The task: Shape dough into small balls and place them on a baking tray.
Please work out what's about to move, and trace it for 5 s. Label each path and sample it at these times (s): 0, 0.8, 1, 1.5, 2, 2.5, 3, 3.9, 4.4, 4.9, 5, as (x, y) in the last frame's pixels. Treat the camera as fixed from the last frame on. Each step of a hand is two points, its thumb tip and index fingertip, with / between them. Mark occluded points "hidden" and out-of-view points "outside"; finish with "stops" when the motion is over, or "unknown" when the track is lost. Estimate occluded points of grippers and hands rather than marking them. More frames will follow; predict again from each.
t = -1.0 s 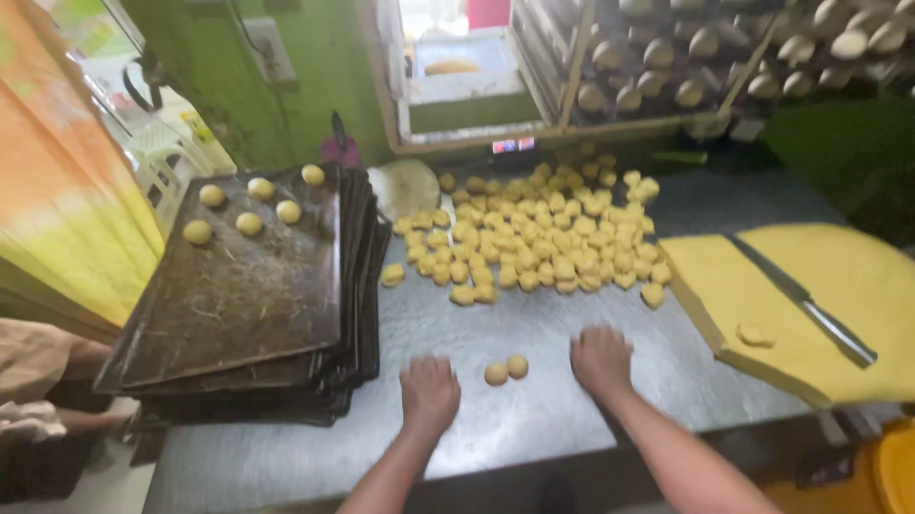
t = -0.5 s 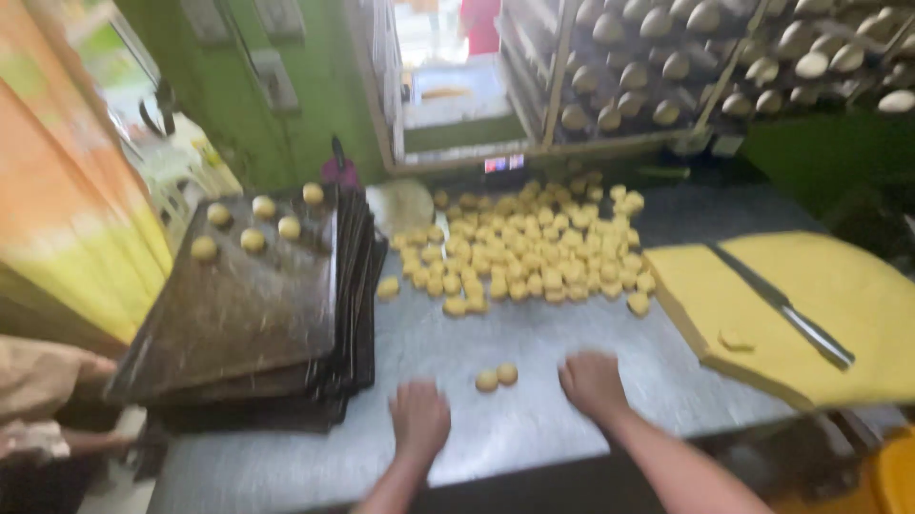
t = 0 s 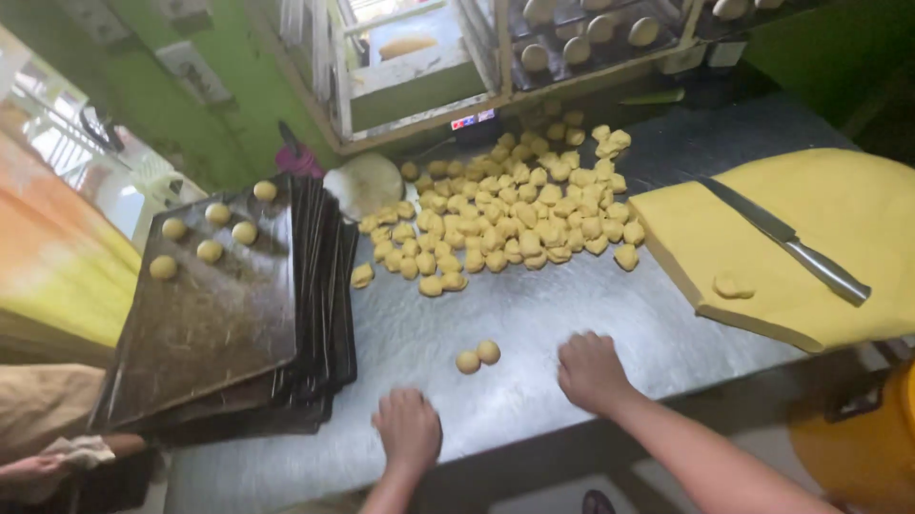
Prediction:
round dough ball: (467, 361) (467, 361) (467, 361) (467, 361) (467, 361) (467, 361) (467, 361) (467, 366) (404, 360) (193, 293) (198, 294)
round dough ball: (488, 351) (488, 351) (488, 351) (488, 351) (488, 351) (488, 351) (488, 351) (489, 358) (422, 342) (227, 288) (233, 287)
round dough ball: hidden hidden hidden hidden hidden hidden hidden (449, 375) (315, 343) (170, 308) (169, 309)
left hand: (423, 394)/(415, 397) (420, 369)/(414, 368) (410, 409)/(411, 401) (412, 408)/(412, 413) (402, 373)/(400, 375) (404, 373)/(397, 368) (405, 366)/(403, 368) (452, 385)/(450, 350) (416, 365)/(410, 346) (201, 316)/(189, 291) (214, 307)/(210, 283)
right hand: (563, 359)/(573, 356) (538, 317)/(551, 321) (573, 346)/(581, 350) (579, 351)/(589, 355) (554, 322)/(571, 336) (548, 324)/(564, 326) (540, 306)/(558, 316) (500, 372)/(490, 337) (423, 354)/(418, 331) (221, 311)/(213, 276) (234, 303)/(225, 275)

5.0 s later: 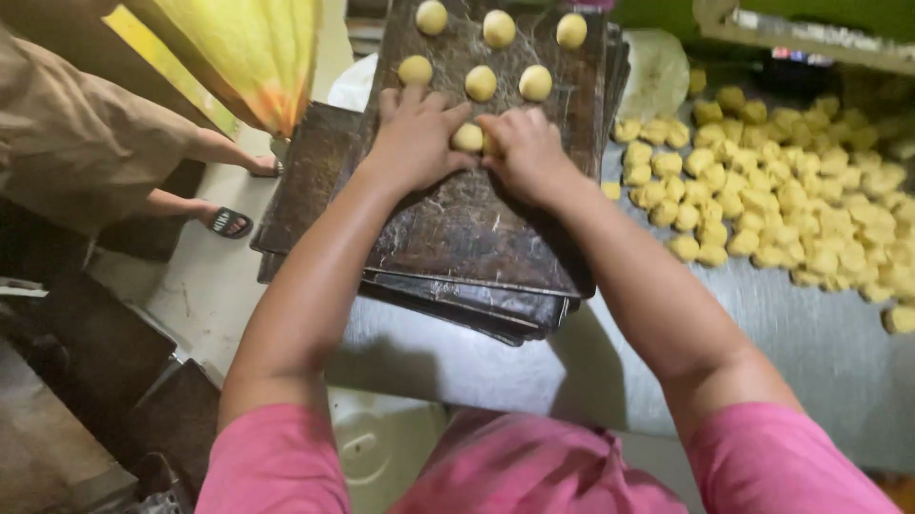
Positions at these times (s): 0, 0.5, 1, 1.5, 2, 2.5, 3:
round dough ball: (467, 138) (480, 141) (492, 143) (505, 146) stops
round dough ball: (489, 143) (537, 138) (548, 145) stops
round dough ball: hidden (557, 144) (550, 201) stops
rough dough piece: (610, 190) (610, 190) (610, 190) (620, 218) hidden hidden hidden
rough dough piece: (683, 247) (683, 247) (662, 209) (743, 338) hidden hidden hidden
left hand: (465, 160)/(462, 123) (524, 152)/(533, 130) (579, 155)/(603, 105) (612, 230)/(610, 226) (610, 332)/(593, 324) (638, 348)/(620, 339) (643, 335)/(621, 330)
right hand: (481, 163)/(480, 119) (560, 161)/(554, 140) (639, 233)/(657, 218) (750, 337)/(736, 336) (717, 322)/(726, 326) (727, 330)/(736, 333) (723, 343)/(739, 342)

